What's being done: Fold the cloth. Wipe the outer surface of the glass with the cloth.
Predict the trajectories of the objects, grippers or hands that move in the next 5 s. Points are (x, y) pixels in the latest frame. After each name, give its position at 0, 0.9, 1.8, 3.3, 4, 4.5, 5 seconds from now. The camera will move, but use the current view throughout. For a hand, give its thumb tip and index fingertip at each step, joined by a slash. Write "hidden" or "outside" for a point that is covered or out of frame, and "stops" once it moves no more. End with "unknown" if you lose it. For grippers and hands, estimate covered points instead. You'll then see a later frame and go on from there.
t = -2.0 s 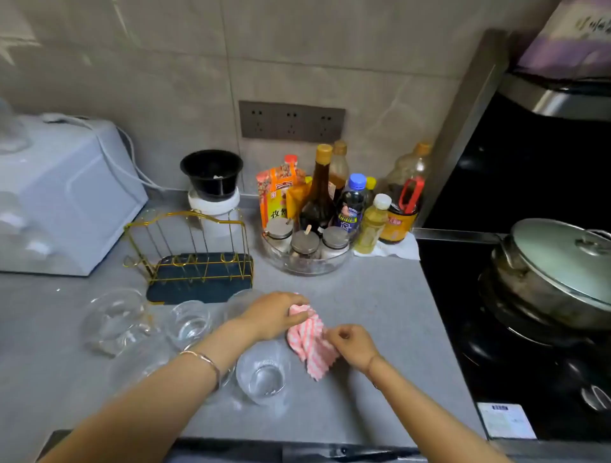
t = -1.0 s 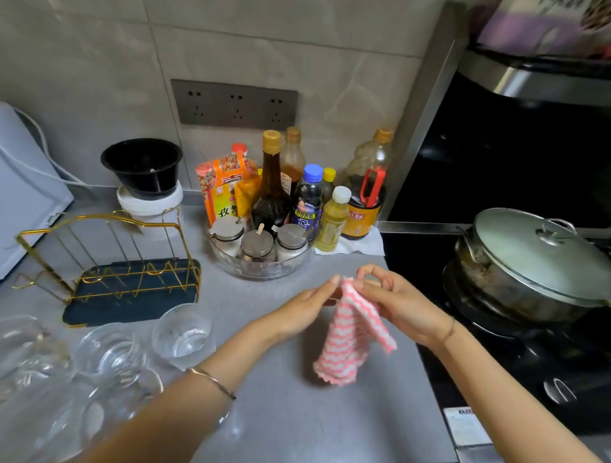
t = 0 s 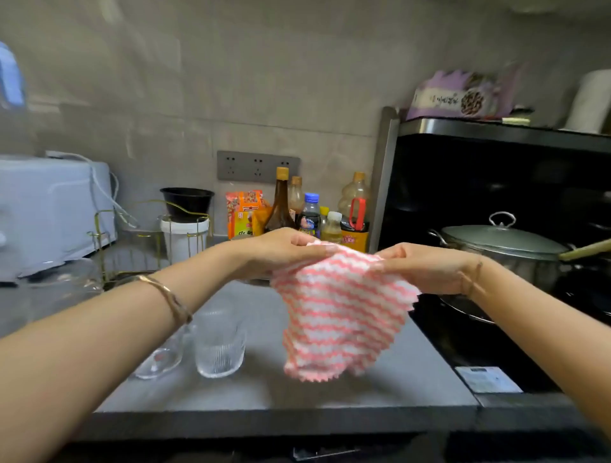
pink and white striped cloth: (342, 310) (365, 351) (349, 359) (362, 349) (360, 358) (365, 355) (314, 324)
left hand: (338, 249)/(335, 268) (332, 336)/(332, 344) (326, 347)/(327, 336) (352, 321)/(345, 336) (346, 345)/(335, 312) (355, 358)/(351, 356) (305, 281)/(305, 289)
right hand: (365, 270)/(355, 284) (410, 341)/(396, 340) (379, 343)/(374, 333) (386, 337)/(381, 342) (374, 360)/(392, 339) (368, 384)/(364, 370) (317, 315)/(303, 316)

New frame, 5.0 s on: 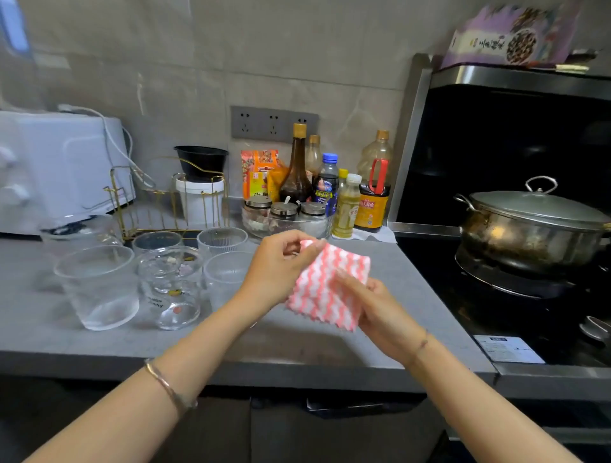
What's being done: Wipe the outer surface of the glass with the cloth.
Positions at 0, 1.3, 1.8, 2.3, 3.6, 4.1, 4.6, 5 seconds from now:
pink and white striped cloth: (329, 284) (330, 220) (305, 195) (304, 177) (295, 196) (282, 226) (284, 221) (289, 198)
clear ribbed drinking glass: (228, 284) (279, 236) (292, 227) (297, 230) (284, 222) (278, 213) stops
left hand: (322, 241)/(321, 250) (276, 202)/(287, 212) (269, 176)/(318, 198) (284, 179)/(318, 187) (263, 179)/(311, 195) (246, 171)/(305, 198) (258, 176)/(316, 205) (264, 170)/(314, 191)
right hand: (333, 276)/(319, 276) (345, 209)/(326, 201) (307, 214)/(299, 169) (305, 194)/(305, 139) (294, 206)/(302, 151) (277, 241)/(259, 199) (282, 237)/(270, 186) (287, 208)/(280, 154)

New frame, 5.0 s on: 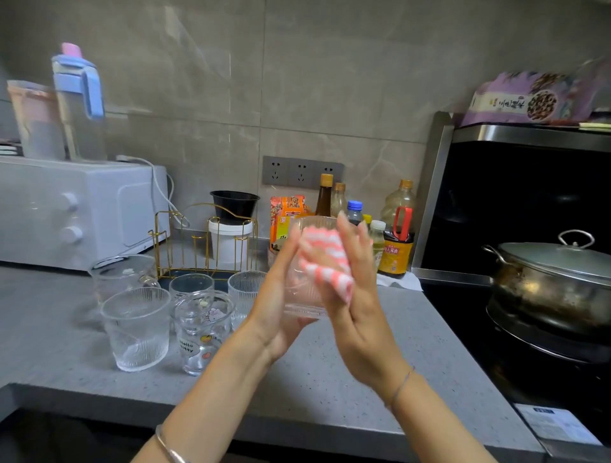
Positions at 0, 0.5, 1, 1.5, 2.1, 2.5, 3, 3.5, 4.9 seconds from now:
pink and white striped cloth: (327, 261) (319, 288) (355, 236) (346, 256) (315, 311) (348, 226) (313, 300) (328, 272) (351, 237)
clear ribbed drinking glass: (311, 267) (315, 252) (327, 265) (327, 261) (318, 253) (323, 275) (313, 260) (317, 269) (325, 283)
left hand: (301, 229)/(346, 247) (299, 232)/(348, 254) (319, 244)/(347, 248) (311, 242)/(349, 252) (292, 236)/(350, 269) (304, 251)/(341, 260) (296, 247)/(351, 266) (305, 249)/(347, 258) (311, 255)/(348, 263)
right hand: (324, 270)/(320, 221) (317, 300)/(304, 255) (353, 249)/(371, 202) (344, 268)/(339, 220) (310, 326)/(289, 291) (352, 232)/(359, 190) (311, 312)/(290, 275) (329, 284)/(330, 233) (350, 246)/(363, 205)

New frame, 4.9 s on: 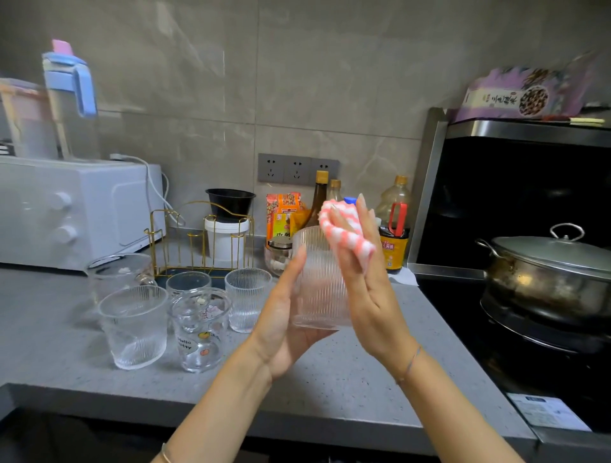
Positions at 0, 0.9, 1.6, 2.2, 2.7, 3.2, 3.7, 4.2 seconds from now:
pink and white striped cloth: (346, 232) (327, 263) (345, 238) (327, 263) (323, 290) (346, 235) (336, 288) (340, 317)
clear ribbed drinking glass: (321, 278) (312, 281) (319, 281) (316, 277) (311, 258) (328, 285) (324, 312) (329, 321)
left hand: (306, 250)/(344, 258) (295, 249)/(338, 262) (299, 249)/(342, 263) (302, 247)/(342, 254) (278, 231)/(338, 248) (314, 255)/(353, 268) (313, 285)/(342, 297) (287, 274)/(336, 308)
right hand: (345, 241)/(358, 200) (328, 276)/(319, 231) (341, 247)/(352, 208) (324, 277)/(332, 228) (316, 309)/(307, 266) (345, 244)/(344, 201) (322, 244)/(323, 285) (343, 338)/(330, 321)

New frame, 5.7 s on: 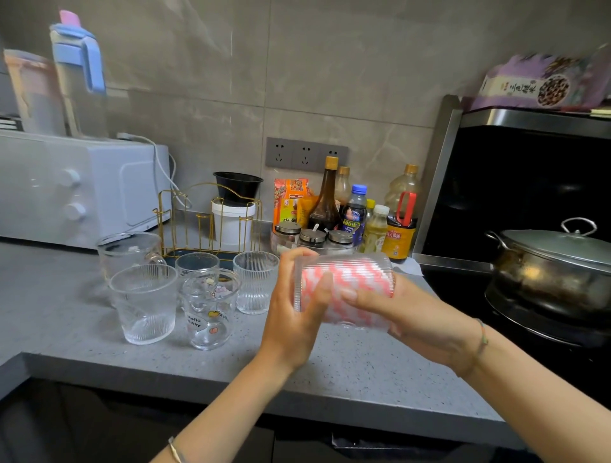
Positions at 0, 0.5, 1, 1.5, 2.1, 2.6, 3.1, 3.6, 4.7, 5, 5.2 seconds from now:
clear ribbed drinking glass: (343, 289) (340, 295) (334, 292) (327, 288) (338, 296) (333, 286) (341, 285) (338, 280) (344, 288) (349, 289) (344, 282)
left hand: (334, 275)/(324, 256) (314, 255)/(326, 267) (314, 272)/(310, 264) (295, 267)/(303, 265) (321, 277)/(316, 262) (314, 255)/(315, 266) (322, 275)/(320, 255) (308, 250)/(319, 272) (327, 272)/(325, 257) (326, 262)/(330, 251) (316, 255)/(327, 264)
right hand: (337, 294)/(315, 272) (326, 322)/(314, 295) (365, 233)/(321, 288) (352, 279)/(328, 265) (336, 287)/(314, 283) (326, 302)/(324, 283) (336, 285)/(325, 287) (324, 294)/(331, 274) (338, 286)/(326, 278) (340, 281)/(326, 277) (333, 289)/(337, 278)

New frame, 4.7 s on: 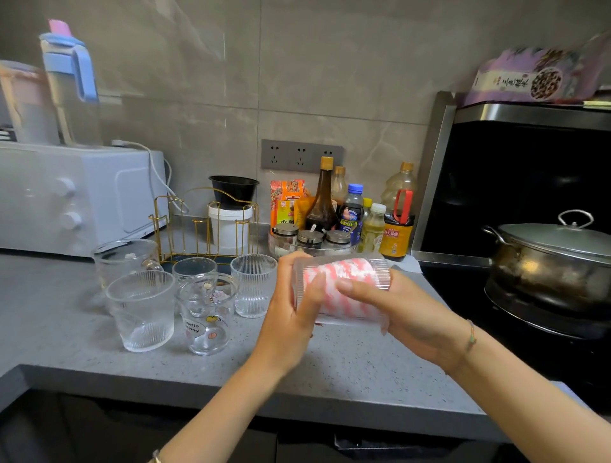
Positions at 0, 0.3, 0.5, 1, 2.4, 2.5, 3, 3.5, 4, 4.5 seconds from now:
pink and white striped cloth: (344, 288) (348, 288) (345, 284) (347, 285) (343, 280) (342, 281) (348, 282) (352, 281) (350, 283) (359, 277)
clear ribbed drinking glass: (341, 289) (345, 290) (340, 283) (344, 284) (338, 275) (337, 275) (345, 281) (342, 271) (342, 278) (354, 281)
left hand: (323, 274)/(320, 259) (321, 264)/(326, 252) (311, 256)/(323, 265) (336, 289)/(321, 246) (299, 250)/(344, 288) (298, 251)/(336, 286) (327, 279)/(319, 240) (339, 271)/(317, 247) (320, 267)/(318, 259) (353, 305)/(329, 258)
right hand: (334, 287)/(322, 279) (336, 282)/(322, 279) (329, 290)/(333, 280) (342, 287)/(326, 268) (320, 305)/(321, 281) (320, 306)/(321, 281) (342, 283)/(326, 262) (344, 281)/(330, 272) (346, 332)/(329, 298) (359, 268)/(341, 267)

